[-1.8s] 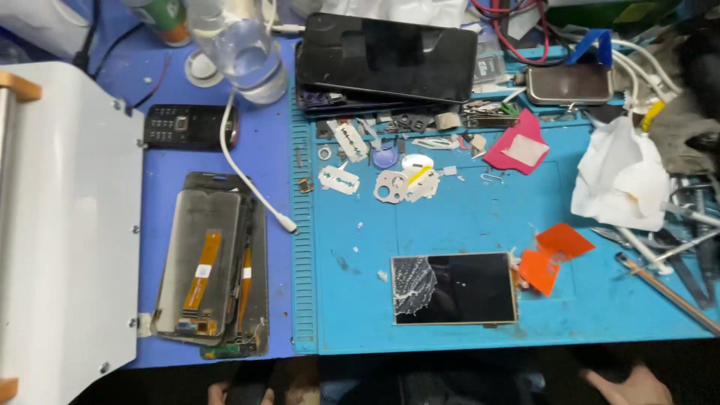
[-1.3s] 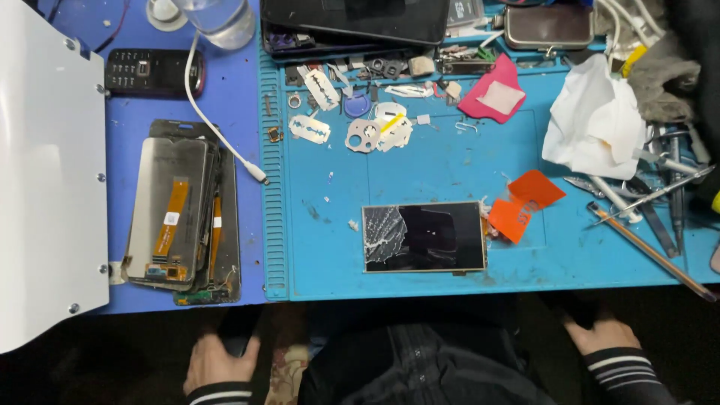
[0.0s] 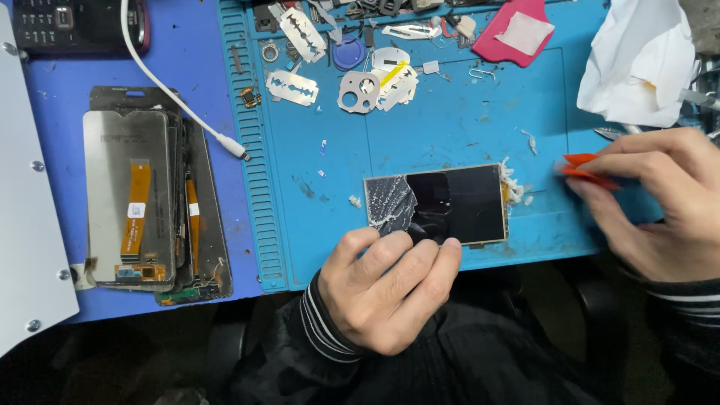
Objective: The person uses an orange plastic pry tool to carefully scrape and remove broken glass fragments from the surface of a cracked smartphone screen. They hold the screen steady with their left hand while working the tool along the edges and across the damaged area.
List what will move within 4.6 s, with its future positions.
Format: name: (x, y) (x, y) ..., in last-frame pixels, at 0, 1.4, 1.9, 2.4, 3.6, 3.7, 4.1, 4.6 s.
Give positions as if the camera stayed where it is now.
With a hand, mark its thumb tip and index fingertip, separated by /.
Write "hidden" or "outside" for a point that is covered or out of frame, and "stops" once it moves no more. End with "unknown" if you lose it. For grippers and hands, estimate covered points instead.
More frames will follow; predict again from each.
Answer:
orange plastic pry tool: (587, 170) (578, 188) stops
small white wad of adhesive scraps: (514, 186) hidden hidden (498, 215) (672, 316) (629, 337) hidden hidden
left hand: (446, 255)/(454, 246) (545, 165)/(552, 164) (576, 172)/(602, 171) (512, 213)/(514, 197) (411, 220)/(384, 193) (419, 223)/(397, 190) (441, 215)/(416, 175) (432, 191)/(398, 167)

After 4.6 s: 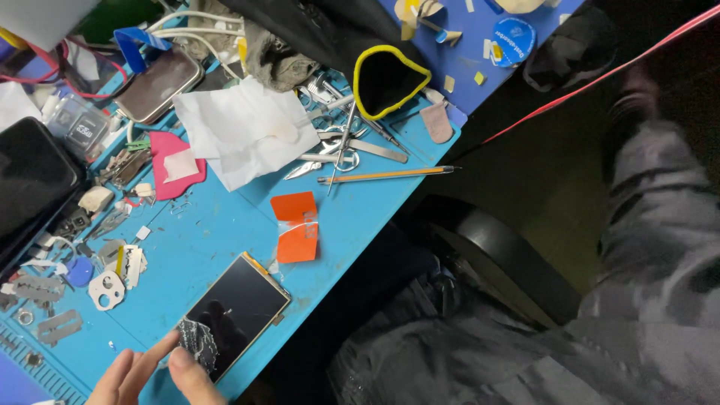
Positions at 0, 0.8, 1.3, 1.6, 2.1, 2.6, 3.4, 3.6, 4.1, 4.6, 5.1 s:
cracked smartphone screen: (231, 318) (231, 318) (231, 318) (231, 318) (231, 318) (216, 323) (210, 324) stops
orange plastic pry tool: (296, 226) (266, 226) (271, 243) (248, 262) (216, 304) (191, 328) (180, 381) (181, 388) (181, 387) (170, 390) (162, 402)
left hand: (175, 337)/(128, 350) outside (278, 362)/(157, 343) outside outside (215, 368)/(190, 351) (221, 378)/(72, 384) (224, 386)/(52, 396) (214, 381)/(62, 395) (210, 384)/(87, 381) (207, 387)/(89, 381)
right hand: (527, 153)/(534, 146) (287, 287)/(272, 218) (282, 256)/(264, 240) (258, 267)/(237, 263) (229, 298)/(206, 304) (197, 316)/(183, 324) (195, 374)/(174, 374) (197, 382)/(185, 381) (196, 377)/(177, 379) (175, 379)/(166, 381) (168, 398)/(167, 391)

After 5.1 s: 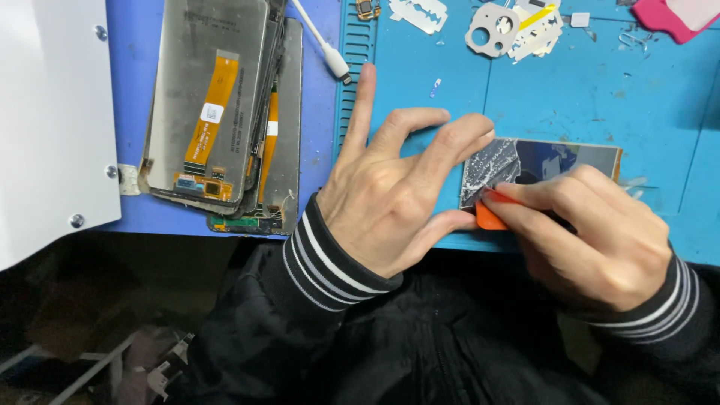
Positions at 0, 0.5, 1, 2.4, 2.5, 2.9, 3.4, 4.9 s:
cracked smartphone screen: (540, 180) (540, 180) (539, 185) (583, 183) (584, 184) (587, 180) (584, 178) (590, 128)
orange plastic pry tool: (493, 209) (507, 222) (511, 223) (566, 228) (562, 227) (524, 211) (529, 214) (704, 196)
left hand: (477, 227)/(485, 118) (478, 230)/(481, 119) (481, 230)/(476, 135) (507, 231)/(538, 102) (506, 225)/(531, 101) (493, 214)/(531, 111) (509, 219)/(523, 119) (553, 193)/(571, 132)
right hand: (501, 212)/(497, 203) (522, 235)/(506, 212) (528, 220)/(502, 206) (583, 227)/(555, 213) (568, 223)/(554, 212) (529, 208)/(522, 199) (529, 212)/(527, 193) (693, 202)/(676, 198)

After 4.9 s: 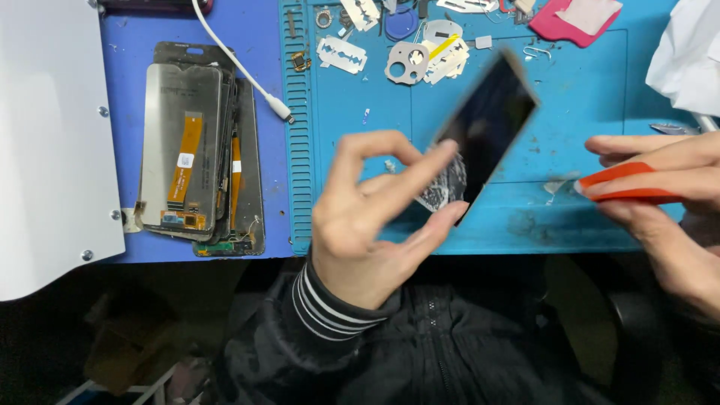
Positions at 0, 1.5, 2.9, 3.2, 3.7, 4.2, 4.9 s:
cracked smartphone screen: (475, 137) (490, 162) (492, 161) (491, 162) (492, 160) (491, 163) (496, 157)
orange plastic pry tool: (621, 183) (525, 238) (528, 240) (517, 242) (509, 243) (510, 245) (516, 240)
left hand: (459, 196)/(444, 144) (503, 238)/(505, 169) (464, 177)/(508, 162) (476, 180)/(506, 164) (479, 180)/(508, 162) (474, 180)/(505, 163) (477, 177)/(513, 159)
right hand: (613, 190)/(598, 188) (548, 270)/(532, 232) (547, 280)/(535, 234) (532, 259)/(523, 231) (524, 258)/(518, 233) (529, 264)/(521, 238) (521, 253)/(522, 229)

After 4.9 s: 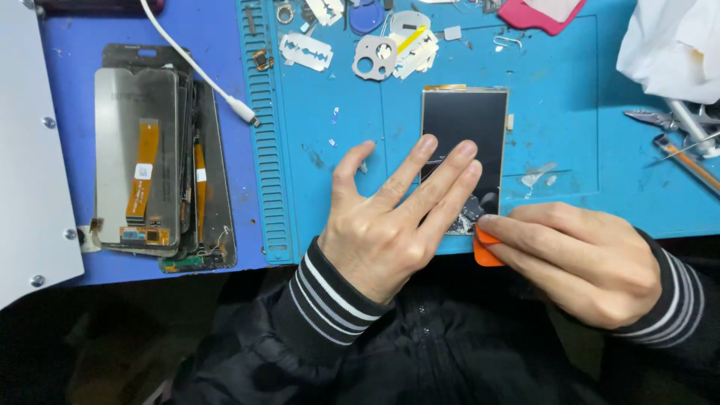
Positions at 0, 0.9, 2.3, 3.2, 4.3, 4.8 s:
orange plastic pry tool: (488, 245) (488, 249) (502, 249) (481, 250) (495, 249) (505, 245)
right hand: (493, 259)/(493, 234) (494, 262)/(499, 239) (526, 274)/(508, 239) (500, 268)/(486, 240) (524, 274)/(496, 237) (518, 265)/(498, 237)

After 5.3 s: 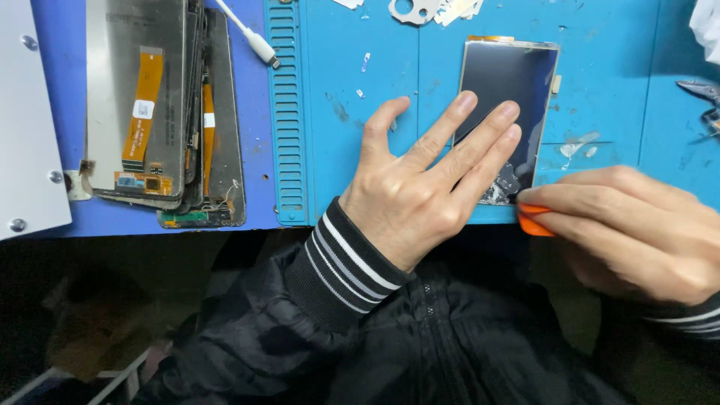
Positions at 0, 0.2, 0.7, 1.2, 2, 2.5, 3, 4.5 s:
orange plastic pry tool: (534, 219) (521, 217) (516, 211) (523, 203) (516, 194) (523, 192) (523, 195) (517, 182)
right hand: (554, 248)/(531, 209) (542, 241)/(523, 211) (539, 238)/(531, 208) (542, 233)/(526, 194) (530, 212)/(520, 186) (533, 205)/(524, 185) (530, 209)/(527, 191) (527, 196)/(517, 173)

